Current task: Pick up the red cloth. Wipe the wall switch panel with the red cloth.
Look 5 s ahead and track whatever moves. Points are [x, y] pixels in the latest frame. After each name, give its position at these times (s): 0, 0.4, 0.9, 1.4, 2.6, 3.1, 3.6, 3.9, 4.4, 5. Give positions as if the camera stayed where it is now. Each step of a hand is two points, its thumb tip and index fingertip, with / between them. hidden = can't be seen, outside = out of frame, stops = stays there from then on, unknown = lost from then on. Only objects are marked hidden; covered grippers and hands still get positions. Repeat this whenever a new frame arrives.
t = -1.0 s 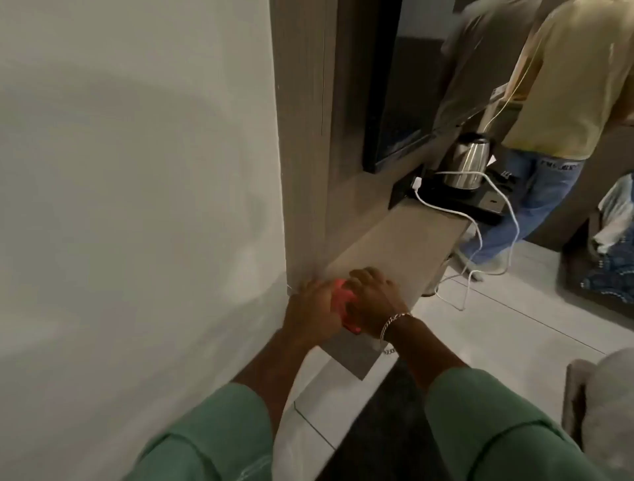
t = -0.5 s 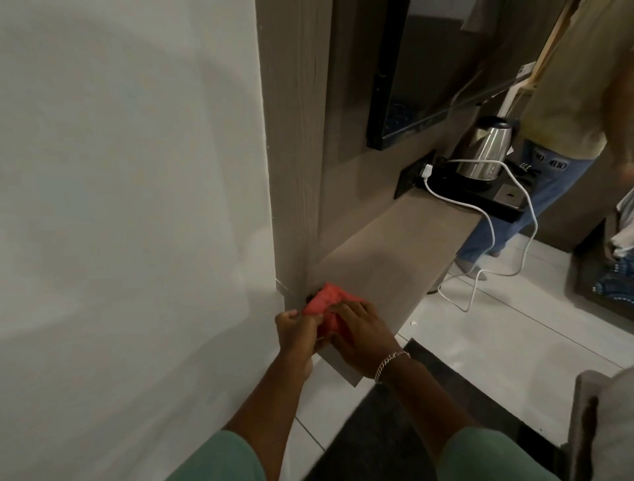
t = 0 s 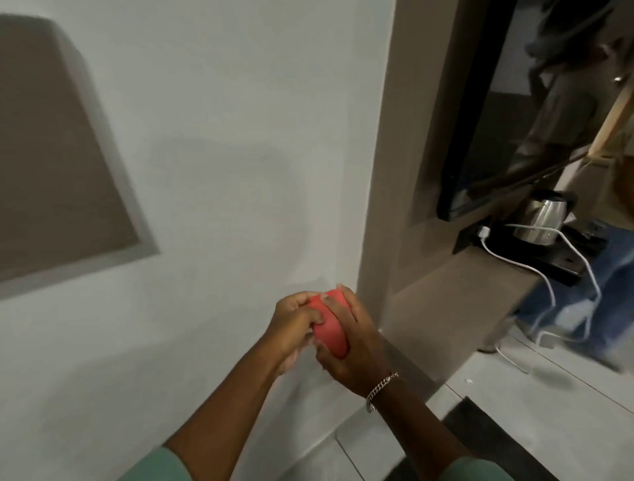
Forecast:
red cloth: [331, 321] [7, 241] outside outside outside outside outside outside outside outside
left hand: [320, 319]/[331, 301] outside unknown
right hand: [315, 342]/[323, 295] outside/[6, 169] outside outside outside outside outside outside outside outside

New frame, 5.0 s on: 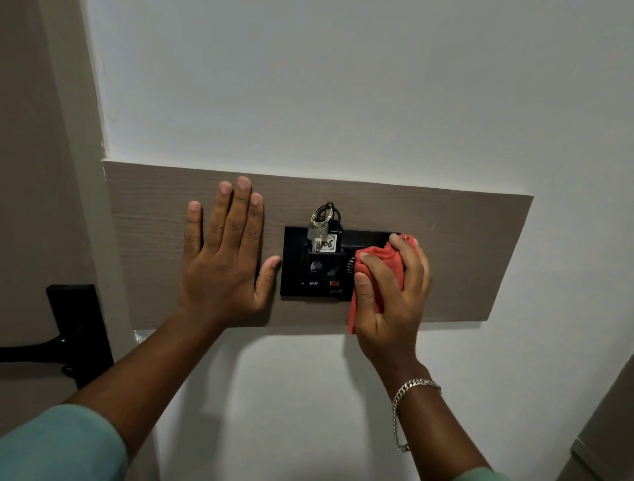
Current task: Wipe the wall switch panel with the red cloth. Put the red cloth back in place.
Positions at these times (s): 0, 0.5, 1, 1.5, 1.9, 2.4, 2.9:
red cloth: [380, 274] [385, 279] [372, 272] [312, 268] [324, 275] [493, 380] outside
left hand: [273, 248]/[248, 191] [273, 248]/[249, 190] [272, 251]/[249, 191] [264, 264]/[257, 206] [319, 295]/[312, 277] [483, 365]/[482, 338] outside
right hand: [362, 271]/[361, 255] [374, 265]/[366, 256] [367, 256]/[359, 241] [295, 263]/[335, 221] [305, 288]/[338, 230] [495, 395]/[511, 348] outside

